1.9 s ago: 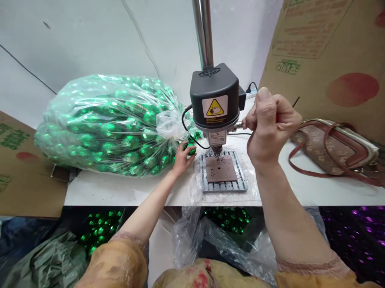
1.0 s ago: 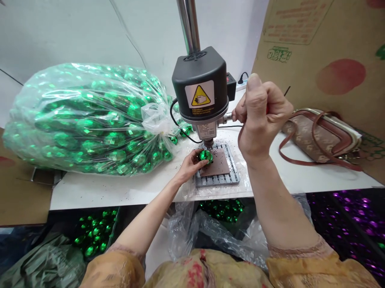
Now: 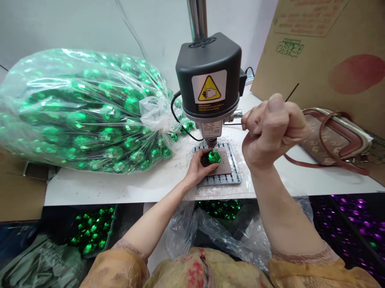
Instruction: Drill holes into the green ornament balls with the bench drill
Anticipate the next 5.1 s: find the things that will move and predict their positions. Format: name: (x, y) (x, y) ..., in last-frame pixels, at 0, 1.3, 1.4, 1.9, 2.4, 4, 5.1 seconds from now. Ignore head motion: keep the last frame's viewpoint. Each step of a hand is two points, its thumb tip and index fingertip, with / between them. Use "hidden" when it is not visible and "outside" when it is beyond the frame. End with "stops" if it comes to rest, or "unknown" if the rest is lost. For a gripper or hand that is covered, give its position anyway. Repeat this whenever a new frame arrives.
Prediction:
metal drill feed lever: (244, 119) (245, 109) (246, 109) (243, 122) (242, 124) (244, 105) (247, 107)
right hand: (274, 100)/(263, 135) (274, 40)/(267, 100) (273, 53)/(267, 107) (273, 107)/(265, 141) (263, 131)/(261, 153) (270, 46)/(261, 95) (277, 45)/(267, 97)

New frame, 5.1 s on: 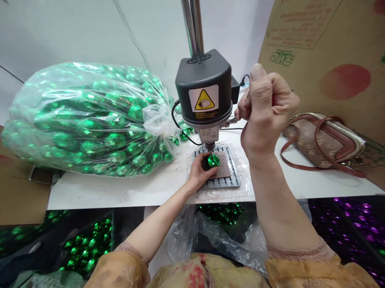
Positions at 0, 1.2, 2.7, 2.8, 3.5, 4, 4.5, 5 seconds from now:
metal drill feed lever: (239, 114) (237, 126) (236, 120) (236, 120) (239, 121) (239, 120) (238, 123) (238, 126)
shiny green ornament ball: hidden hidden hidden (188, 133) (205, 160) (212, 161) stops
left hand: (219, 166)/(211, 154) (219, 167)/(211, 154) (192, 134)/(191, 130) (192, 137)/(191, 131) (208, 161)/(205, 151) (217, 165)/(212, 154) (220, 167)/(212, 155) (220, 167)/(212, 155)
right hand: (259, 64)/(257, 106) (253, 130)/(259, 151) (259, 87)/(255, 122) (258, 87)/(255, 121) (259, 90)/(257, 123) (259, 92)/(255, 123) (259, 96)/(256, 128) (257, 123)/(258, 146)

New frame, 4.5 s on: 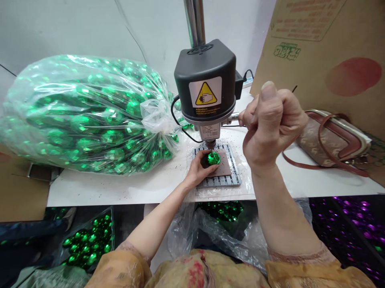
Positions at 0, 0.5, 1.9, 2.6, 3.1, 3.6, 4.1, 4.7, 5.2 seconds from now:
shiny green ornament ball: (214, 159) (214, 160) (234, 211) hidden hidden hidden hidden hidden hidden
shiny green ornament ball: hidden hidden hidden hidden (186, 159) (199, 156) (207, 157) (213, 159) (214, 159)
left hand: (220, 165)/(212, 152) (220, 165)/(212, 153) (234, 229)/(239, 217) (184, 132)/(186, 126) (190, 162)/(187, 152) (198, 153)/(197, 150) (210, 158)/(202, 152) (220, 164)/(211, 153) (221, 164)/(211, 153)
right hand: (267, 89)/(261, 125) (263, 119)/(262, 145) (269, 78)/(257, 114) (269, 84)/(260, 121) (271, 83)/(258, 120) (269, 85)/(259, 120) stops

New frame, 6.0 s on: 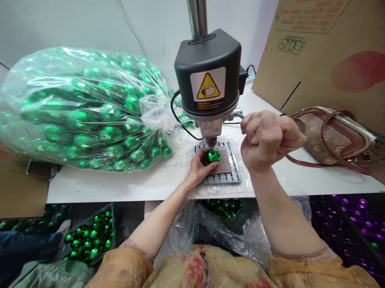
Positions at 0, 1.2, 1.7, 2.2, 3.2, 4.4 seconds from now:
metal drill feed lever: (243, 119) (245, 108) (244, 107) (243, 104) (248, 108) (244, 118)
shiny green ornament ball: (214, 157) (226, 199) hidden hidden hidden hidden
left hand: (220, 162)/(211, 150) (230, 203)/(228, 191) (188, 132)/(190, 131) unknown
right hand: (264, 117)/(266, 143) (268, 48)/(265, 95) (273, 49)/(262, 98) (271, 51)/(262, 101) (276, 55)/(266, 100) (269, 109)/(266, 140)

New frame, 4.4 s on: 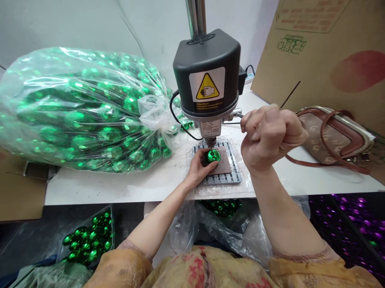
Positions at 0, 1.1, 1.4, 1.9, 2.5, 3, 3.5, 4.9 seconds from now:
metal drill feed lever: (243, 118) (245, 111) (244, 110) (243, 109) (244, 110) (246, 111) (248, 111) (243, 118)
shiny green ornament ball: (214, 156) (212, 160) (235, 211) hidden hidden hidden hidden hidden
shiny green ornament ball: hidden hidden hidden hidden (187, 145) (206, 158) (208, 156) (213, 157)
left hand: (218, 161)/(211, 151) (219, 165)/(210, 156) (234, 225)/(241, 219) (187, 134)/(190, 130) (193, 149)/(187, 138) (211, 163)/(205, 150) (213, 161)/(207, 149) (220, 163)/(211, 150)
right hand: (269, 110)/(266, 141) (268, 57)/(264, 109) (274, 55)/(262, 100) (276, 59)/(263, 105) (277, 59)/(262, 106) (276, 65)/(264, 108) (277, 66)/(264, 109) (268, 111)/(267, 140)

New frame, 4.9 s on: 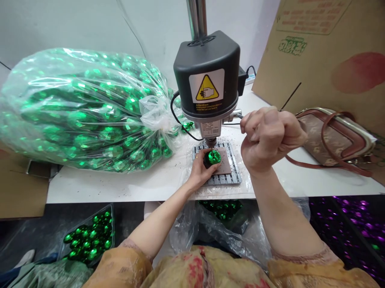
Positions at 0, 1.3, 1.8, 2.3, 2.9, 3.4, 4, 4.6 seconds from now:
metal drill feed lever: (243, 119) (244, 112) (243, 112) (242, 112) (245, 114) (245, 114) (243, 119) (243, 122)
shiny green ornament ball: (214, 158) (234, 208) hidden hidden hidden hidden hidden hidden
shiny green ornament ball: hidden hidden hidden (185, 130) (206, 152) (213, 158) stops
left hand: (220, 163)/(211, 151) (233, 216)/(237, 207) (184, 138)/(187, 133) (191, 128)/(186, 125) (210, 156)/(201, 147) (221, 164)/(210, 152) stops
right hand: (267, 112)/(266, 141) (275, 63)/(258, 109) (276, 68)/(260, 111) (274, 71)/(261, 113) (276, 71)/(264, 113) (275, 71)/(264, 114) (274, 106)/(261, 138) (263, 127)/(261, 148)

